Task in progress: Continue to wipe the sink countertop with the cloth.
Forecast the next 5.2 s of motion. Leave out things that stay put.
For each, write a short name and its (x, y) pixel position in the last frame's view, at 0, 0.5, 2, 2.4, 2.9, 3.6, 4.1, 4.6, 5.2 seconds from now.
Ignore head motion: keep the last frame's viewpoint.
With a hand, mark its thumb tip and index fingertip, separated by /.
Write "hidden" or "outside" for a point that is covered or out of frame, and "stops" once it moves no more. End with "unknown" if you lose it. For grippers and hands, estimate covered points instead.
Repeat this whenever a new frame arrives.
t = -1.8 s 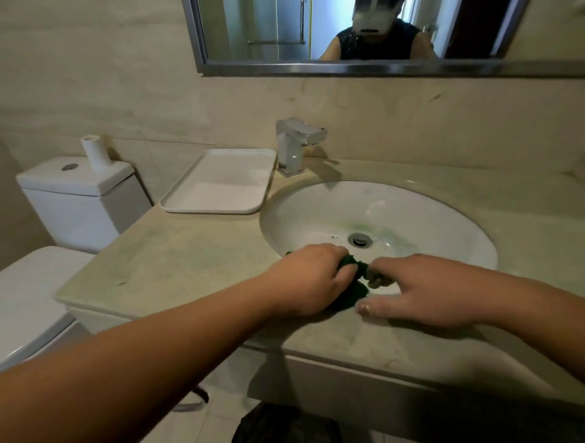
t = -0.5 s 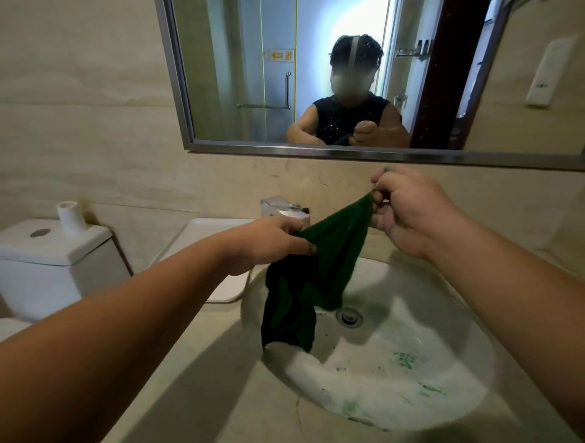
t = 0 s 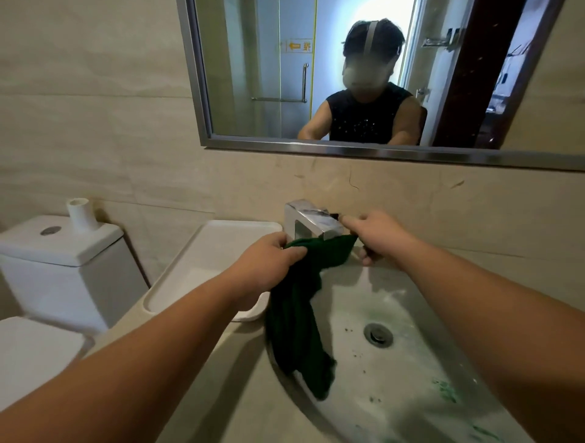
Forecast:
dark green cloth: (297, 306) (300, 307) (345, 296) (329, 309) (325, 303) (330, 302) (326, 307) (354, 323) (415, 370)
left hand: (305, 246)/(299, 256) (310, 257)/(305, 265) (328, 251)/(332, 255) (333, 280)/(344, 255) (311, 257)/(313, 264) (325, 260)/(328, 256) (307, 238)/(314, 245) (318, 278)/(318, 285) (400, 281)/(390, 300)
right hand: (342, 218)/(351, 236) (336, 211)/(354, 230) (381, 247)/(378, 246) (331, 261)/(320, 260) (338, 261)/(323, 249) (350, 244)/(344, 243) (323, 305)/(326, 311) (425, 308)/(420, 304) (451, 270)/(445, 273)

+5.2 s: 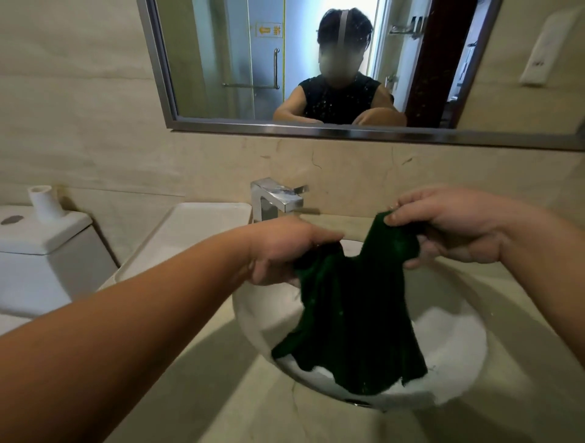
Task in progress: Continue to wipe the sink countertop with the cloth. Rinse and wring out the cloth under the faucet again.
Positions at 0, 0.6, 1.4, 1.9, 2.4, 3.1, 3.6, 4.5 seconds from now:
dark green cloth: (356, 311) (368, 291) (349, 314) (365, 299) (394, 278) (386, 292) (338, 284) (355, 321)
left hand: (344, 239)/(340, 258) (367, 249)/(384, 245) (322, 316)/(315, 299) (380, 259)/(395, 299) (393, 311)/(398, 305) (376, 301)/(378, 283) (358, 297)/(352, 301) (336, 319)/(331, 324)
right hand: (383, 225)/(379, 229) (401, 218)/(392, 217) (381, 333)/(377, 328) (395, 266)/(375, 266) (408, 277)/(389, 233) (399, 326)/(406, 319) (363, 278)/(343, 233) (363, 356)/(379, 337)

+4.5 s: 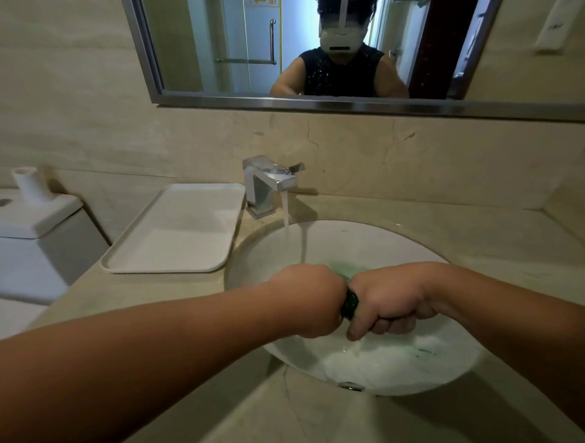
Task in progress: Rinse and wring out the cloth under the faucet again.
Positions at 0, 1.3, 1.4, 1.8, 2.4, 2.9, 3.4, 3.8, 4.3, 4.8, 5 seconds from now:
dark green cloth: (349, 303) (284, 253) (286, 251) (296, 242) (296, 250) (301, 246) (289, 258) (300, 252) (302, 264) (290, 257) (290, 262)
left hand: (331, 301)/(324, 307) (278, 219)/(281, 205) (280, 217)/(281, 206) (278, 231)/(279, 221) (285, 208)/(290, 210) (277, 200)/(280, 203) (267, 201)/(274, 202) (246, 188)/(253, 190) (254, 200)/(258, 203) (282, 217)/(287, 216) (293, 224)/(294, 215)
right hand: (357, 339)/(374, 320) (289, 217)/(288, 215) (295, 211)/(293, 216) (312, 202)/(306, 204) (284, 226)/(289, 224) (364, 248)/(354, 251) (280, 249)/(278, 238) (346, 265)/(347, 263) (354, 239)/(356, 236) (306, 214)/(300, 211) (294, 212)/(293, 199)

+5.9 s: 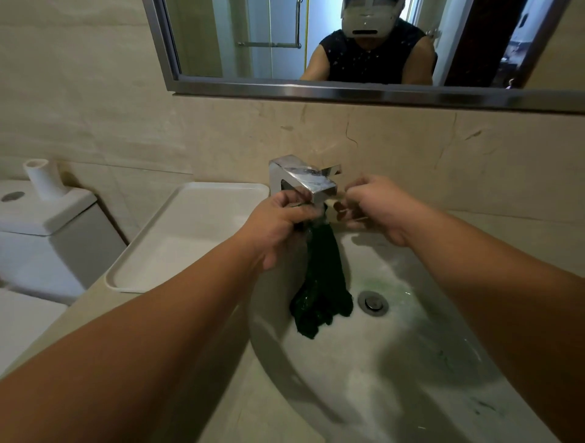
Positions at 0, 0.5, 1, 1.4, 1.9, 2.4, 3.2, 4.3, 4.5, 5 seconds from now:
dark green cloth: (322, 279) (326, 276) (326, 266) (327, 248) (366, 261) (448, 299) (460, 293) (427, 231) (451, 278) (443, 334)
left hand: (319, 218)/(316, 205) (292, 211)/(303, 205) (327, 268)/(326, 253) (323, 232)/(317, 230) (363, 234)/(353, 249) (411, 301)/(376, 307) (510, 315)/(500, 316) (433, 248)/(430, 258) (465, 334)/(434, 314) (433, 333)/(423, 318)
right hand: (346, 206)/(341, 198) (335, 292)/(331, 286) (338, 238)/(333, 242) (343, 187)/(338, 162) (361, 288)/(349, 264) (496, 312)/(489, 307) (487, 308)/(474, 237) (469, 255)/(459, 176) (460, 242)/(436, 205) (461, 381)/(475, 372)

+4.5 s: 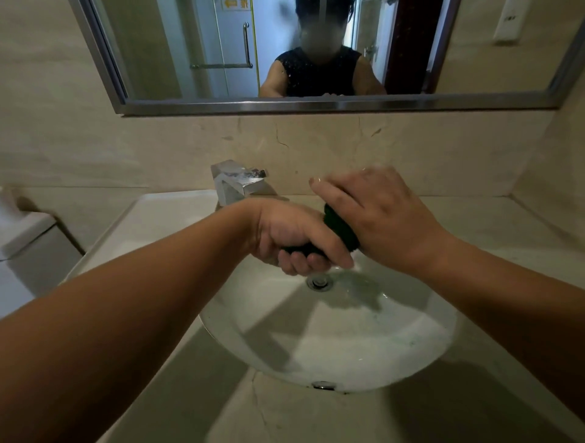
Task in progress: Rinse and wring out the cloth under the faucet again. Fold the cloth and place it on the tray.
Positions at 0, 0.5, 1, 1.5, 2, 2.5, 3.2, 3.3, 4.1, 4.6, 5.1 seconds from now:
dark green cloth: (335, 233) (351, 285) (311, 216) (333, 281) (350, 290) (305, 209) (337, 246) (339, 259) (329, 253) (285, 266) (260, 268)
left hand: (342, 270)/(321, 258) (345, 286)/(340, 277) (313, 230)/(316, 228) (321, 307)/(317, 301) (342, 288)/(346, 271) (311, 236)/(305, 228) (329, 259)/(320, 266) (323, 265)/(316, 271) (317, 272)/(318, 254) (286, 281)/(274, 241) (240, 272)/(242, 269)
right hand: (344, 208)/(323, 183) (363, 316)/(371, 307) (338, 233)/(329, 177) (345, 283)/(344, 274) (354, 323)/(362, 319) (335, 240)/(321, 191) (352, 243)/(345, 244) (358, 263)/(355, 270) (323, 273)/(331, 265) (281, 251)/(277, 242) (287, 223)/(283, 234)

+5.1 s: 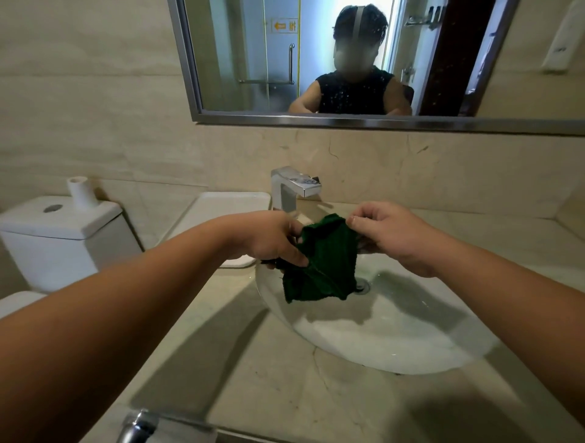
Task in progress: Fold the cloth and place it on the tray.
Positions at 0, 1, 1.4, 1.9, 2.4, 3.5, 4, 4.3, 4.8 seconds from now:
dark green cloth: (322, 259) (296, 256) (179, 152) (196, 326) (215, 317) (208, 312) (200, 271) (195, 260) (244, 225)
left hand: (304, 261)/(306, 259) (230, 206)/(235, 209) (106, 94)/(104, 100) (79, 335)/(106, 343) (123, 308)/(129, 315) (188, 284)/(203, 248) (209, 197)/(219, 196) (192, 175)/(202, 184) (210, 145)/(219, 135)
right hand: (348, 223)/(345, 231) (319, 197)/(324, 198) (262, 87)/(262, 91) (288, 296)/(289, 290) (266, 267)/(273, 270) (254, 252)/(241, 245) (242, 215)/(240, 218) (246, 173)/(236, 150) (248, 100)/(229, 87)

